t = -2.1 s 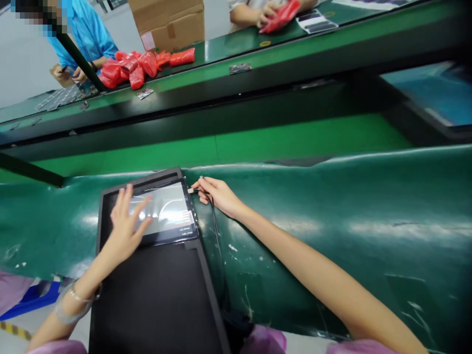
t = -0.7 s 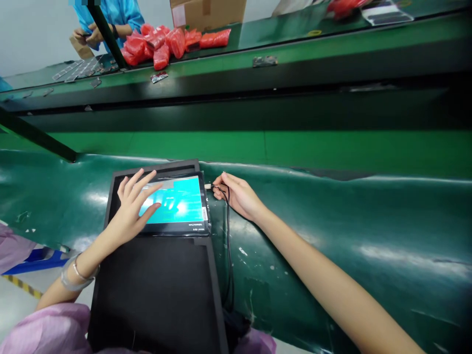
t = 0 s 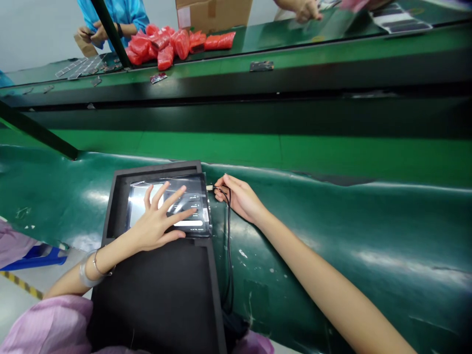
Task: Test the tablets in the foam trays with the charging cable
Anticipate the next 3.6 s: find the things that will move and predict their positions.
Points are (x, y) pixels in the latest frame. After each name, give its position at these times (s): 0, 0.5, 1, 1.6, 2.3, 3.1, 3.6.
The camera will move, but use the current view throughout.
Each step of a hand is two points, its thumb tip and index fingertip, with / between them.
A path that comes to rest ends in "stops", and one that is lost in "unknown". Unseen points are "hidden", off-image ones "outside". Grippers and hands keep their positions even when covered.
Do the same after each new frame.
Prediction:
black charging cable: (229, 234) (228, 234) (227, 231) (227, 231) (228, 233) (232, 243) (242, 237)
left hand: (185, 232)/(195, 210) (137, 187)/(149, 178) (137, 187)/(149, 183) (132, 185)/(141, 190) (139, 211)/(138, 188) (195, 196)/(197, 182) (213, 199)/(216, 170)
right hand: (223, 175)/(220, 186) (222, 175)/(219, 186) (221, 175)/(217, 186) (222, 175)/(218, 186) (222, 175)/(218, 186) (223, 177)/(215, 187) (226, 179)/(233, 188)

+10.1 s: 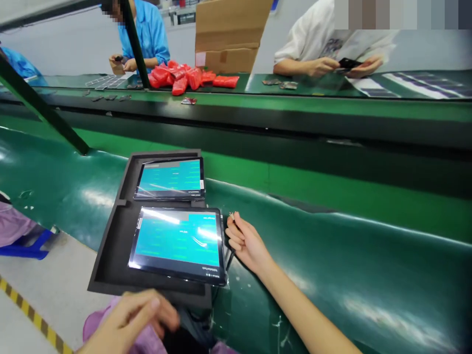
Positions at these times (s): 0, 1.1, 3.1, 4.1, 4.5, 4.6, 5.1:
black charging cable: (230, 259) (253, 270) hidden (240, 260) (239, 255) stops
left hand: (162, 290)/(176, 302) (133, 231)/(136, 221) (146, 253)/(159, 243) (172, 210)/(184, 204) (165, 207)/(177, 211) (164, 205)/(176, 210) (155, 220)/(161, 188)
right hand: (235, 213)/(230, 224) (239, 225)/(237, 238) unknown

